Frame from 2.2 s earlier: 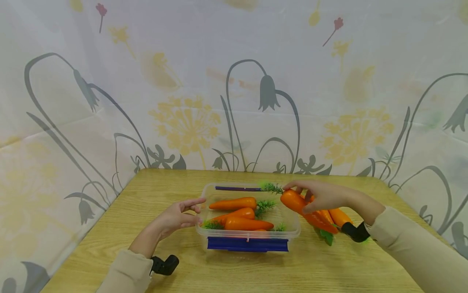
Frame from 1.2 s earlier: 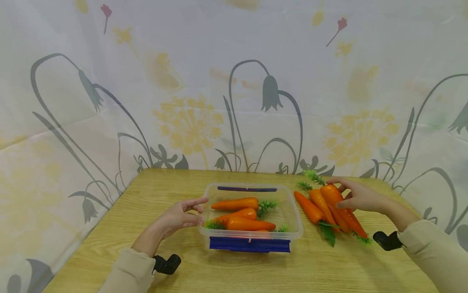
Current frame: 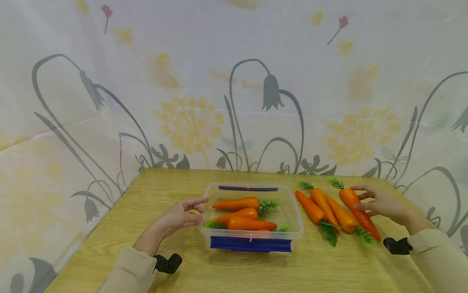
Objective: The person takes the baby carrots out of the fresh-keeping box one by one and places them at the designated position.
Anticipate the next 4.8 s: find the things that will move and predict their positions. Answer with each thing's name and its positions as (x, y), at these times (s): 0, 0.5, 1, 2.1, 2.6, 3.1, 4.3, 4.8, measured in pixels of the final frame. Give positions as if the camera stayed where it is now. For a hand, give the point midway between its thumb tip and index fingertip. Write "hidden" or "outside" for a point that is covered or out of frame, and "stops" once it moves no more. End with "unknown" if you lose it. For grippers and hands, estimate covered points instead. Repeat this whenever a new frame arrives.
right hand: (352, 197) (351, 205) (355, 204) (337, 182) (315, 181) (297, 180) (263, 185) (253, 196)

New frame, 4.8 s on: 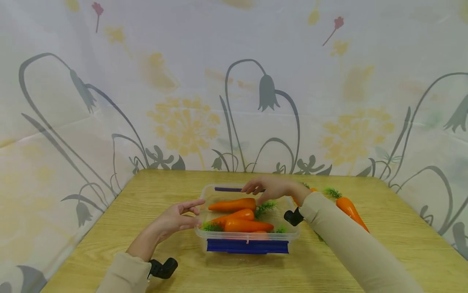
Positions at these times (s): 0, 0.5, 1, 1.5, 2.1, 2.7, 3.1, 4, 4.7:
light orange toy carrot with green top: (235, 204) (236, 204) (238, 210) (238, 209) (242, 198) (254, 189) (263, 189) (302, 190) (329, 195)
right hand: (250, 198) (251, 206) (249, 208) (248, 210) (252, 201) (264, 191) (274, 192) (311, 195) (335, 200)

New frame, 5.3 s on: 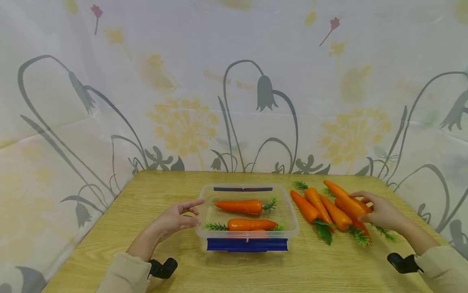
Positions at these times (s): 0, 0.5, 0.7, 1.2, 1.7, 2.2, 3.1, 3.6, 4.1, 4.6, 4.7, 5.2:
light orange toy carrot with green top: (350, 202) (362, 208) (365, 210) (364, 220) stops
right hand: (353, 208) (366, 215) (368, 215) (365, 221) (366, 219) (357, 209) (324, 194) (307, 189) (287, 184) (264, 186) (260, 189) (249, 207)

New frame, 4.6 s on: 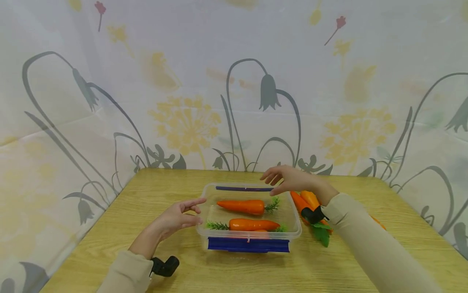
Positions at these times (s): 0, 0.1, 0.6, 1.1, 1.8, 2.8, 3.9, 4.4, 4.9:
dark orange toy carrot with green top: (244, 207) (244, 207) (243, 208) (243, 210) (254, 177) (330, 181) (378, 209) (379, 217) (378, 219)
right hand: (266, 186) (262, 188) (251, 207) (247, 209) (259, 180) (333, 184) (378, 209) (380, 217) unknown

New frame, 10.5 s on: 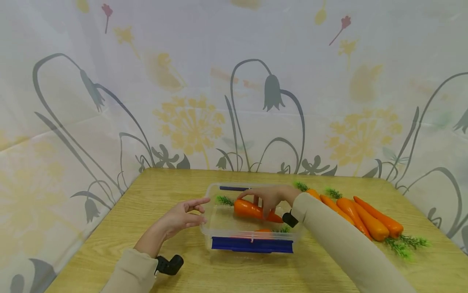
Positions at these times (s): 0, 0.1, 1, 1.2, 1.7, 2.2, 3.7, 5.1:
orange toy carrot with green top: (256, 212) (256, 209) (270, 201) (273, 201) (290, 196) (317, 196) (387, 203) (387, 215)
right hand: (253, 208) (253, 206) (268, 196) (270, 195) (288, 191) (314, 190) (385, 198) (386, 207)

